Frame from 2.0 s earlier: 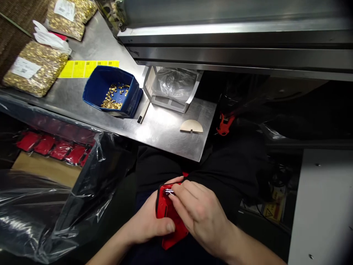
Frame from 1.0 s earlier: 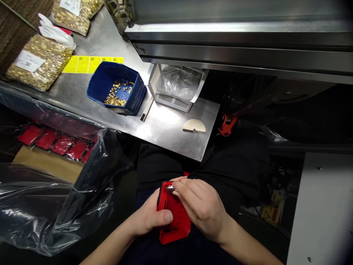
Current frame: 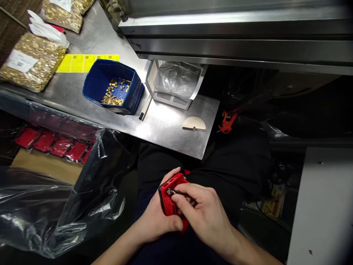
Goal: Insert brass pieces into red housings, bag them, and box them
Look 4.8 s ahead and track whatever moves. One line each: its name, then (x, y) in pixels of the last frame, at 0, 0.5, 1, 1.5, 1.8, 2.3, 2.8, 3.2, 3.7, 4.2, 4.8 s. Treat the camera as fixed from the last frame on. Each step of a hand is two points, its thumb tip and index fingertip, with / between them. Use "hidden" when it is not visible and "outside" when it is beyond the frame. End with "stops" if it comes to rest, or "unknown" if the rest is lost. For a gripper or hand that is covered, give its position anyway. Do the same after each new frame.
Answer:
red housing with black trim: (173, 199) (177, 197) (176, 188) (177, 187) (178, 185) (182, 190) (180, 183) (181, 177) (179, 177) (185, 169) (184, 173)
small metal clippers: (174, 192) (189, 144) stops
left hand: (180, 229)/(179, 170) (179, 195)/(177, 168) (179, 178)/(179, 167) (174, 166)/(182, 166) (173, 163)/(181, 162) (180, 178)/(187, 176) (180, 171)/(185, 167) (174, 169)/(181, 159) (176, 168)/(177, 162) (188, 186)/(181, 154) (194, 191)/(182, 155)
right hand: (177, 197)/(170, 196) (189, 146)/(189, 143) (186, 193)/(182, 199) (183, 203)/(190, 212) (184, 194)/(189, 206) (185, 183)/(190, 197) (182, 184)/(181, 190) (182, 176)/(179, 181) (182, 172)/(176, 176) (190, 163)/(185, 168) (193, 167)/(189, 172)

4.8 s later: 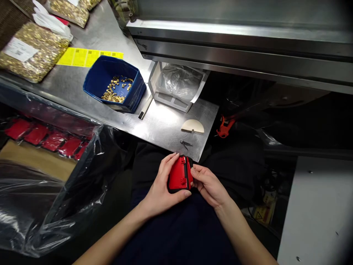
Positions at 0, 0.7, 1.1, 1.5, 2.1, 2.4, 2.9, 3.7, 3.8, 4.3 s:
red housing with black trim: (180, 174) (161, 185) (159, 192) (162, 188) (164, 190) (164, 189) (164, 190) (162, 190) stops
wooden half-disc scraper: (192, 126) (192, 126) (187, 124) (176, 189) (170, 196) (167, 191) (168, 188) (167, 190) stops
left hand: (189, 193)/(180, 156) (152, 159)/(169, 159) (152, 167)/(169, 170) (157, 165)/(169, 170) (163, 166)/(172, 173) (164, 166)/(172, 174) (165, 167)/(173, 175) (164, 166)/(171, 175) stops
right hand: (190, 169)/(185, 174) (176, 177)/(174, 187) (192, 129)/(190, 117) (184, 192)/(179, 188) (171, 193)/(178, 195) (170, 191)/(178, 192) (170, 194)/(178, 194) (168, 192)/(175, 194) (168, 191)/(175, 194) (167, 190)/(175, 191)

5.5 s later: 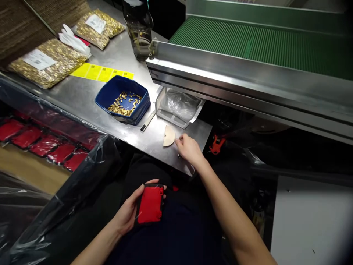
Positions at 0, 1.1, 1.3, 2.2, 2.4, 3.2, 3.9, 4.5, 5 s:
red housing with black trim: (151, 204) (163, 195) (164, 196) (154, 195) (152, 190) (163, 138) (164, 135) stops
orange air blow gun: (217, 145) (189, 204) (196, 207) (212, 148) (212, 146) (216, 144) stops
left hand: (146, 185)/(158, 181) (164, 187)/(166, 177) (168, 204)/(168, 177) (156, 185)/(154, 172) (153, 180)/(151, 171) (164, 129)/(162, 131) (182, 103)/(180, 104) (187, 103)/(182, 103) (187, 101)/(182, 102)
right hand: (179, 140)/(180, 142) (200, 207)/(201, 204) (208, 208)/(209, 207) (217, 143)/(212, 141) (217, 142)/(212, 139) (226, 165)/(223, 158) (223, 161)/(218, 158) stops

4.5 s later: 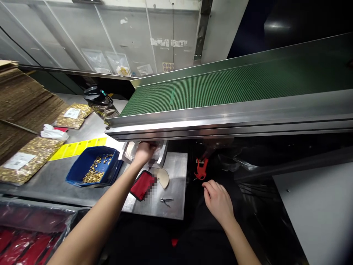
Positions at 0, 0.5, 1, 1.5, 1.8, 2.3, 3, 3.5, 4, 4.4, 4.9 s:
red housing with black trim: (143, 185) (143, 185) (143, 185) (143, 185) (143, 185) (143, 185) (139, 211) (160, 259) (168, 240) (173, 233) outside
small clear plastic bag: hidden hidden (148, 167) (154, 208) (154, 217) outside (139, 260) (162, 240) (171, 228) (174, 226) outside
left hand: (158, 146)/(155, 147) (157, 145)/(154, 146) (147, 155)/(147, 162) (140, 192)/(146, 198) (147, 224)/(144, 214) outside (127, 244)/outside (147, 235)/(137, 256) (153, 254)/(155, 260) outside outside/(160, 244)
right hand: (208, 189)/(203, 187) (208, 190)/(202, 189) (188, 189)/(185, 186) (167, 200)/(172, 213) (165, 218)/(164, 212) (117, 245)/(123, 228) (134, 230)/(137, 233) outside (173, 259)/(173, 263) (173, 250)/(173, 245) outside

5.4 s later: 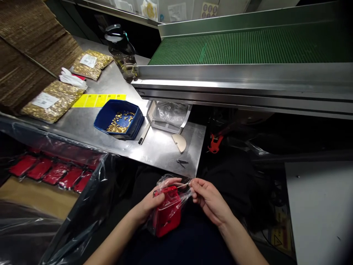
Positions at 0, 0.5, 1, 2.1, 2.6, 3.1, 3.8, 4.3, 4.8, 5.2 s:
red housing with black trim: (167, 211) (167, 219) (163, 210) (37, 206) (61, 211) (35, 218) hidden hidden hidden hidden
small clear plastic bag: (168, 205) (164, 215) (166, 207) (40, 204) (61, 210) (35, 218) hidden hidden hidden hidden
left hand: (165, 196)/(179, 182) (170, 190)/(182, 198) (172, 196)/(172, 197) (64, 198)/(55, 188) (67, 210)/(65, 208) (51, 167)/(55, 165) (165, 123)/(163, 109) (164, 124)/(163, 110) (164, 122)/(163, 110) (163, 119)/(163, 110)
right hand: (190, 183)/(187, 186) (177, 195)/(171, 193) (180, 199)/(177, 195) unknown

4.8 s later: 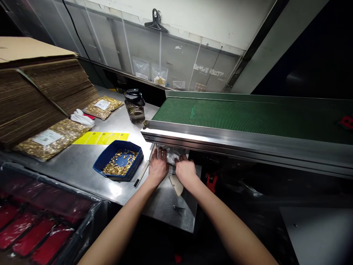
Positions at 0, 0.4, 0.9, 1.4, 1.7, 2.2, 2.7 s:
left hand: (166, 163)/(166, 151) (165, 160)/(166, 150) (178, 155)/(176, 153) (180, 155)/(178, 152) (179, 156)/(177, 153) (178, 157)/(175, 154) (168, 154)/(167, 150)

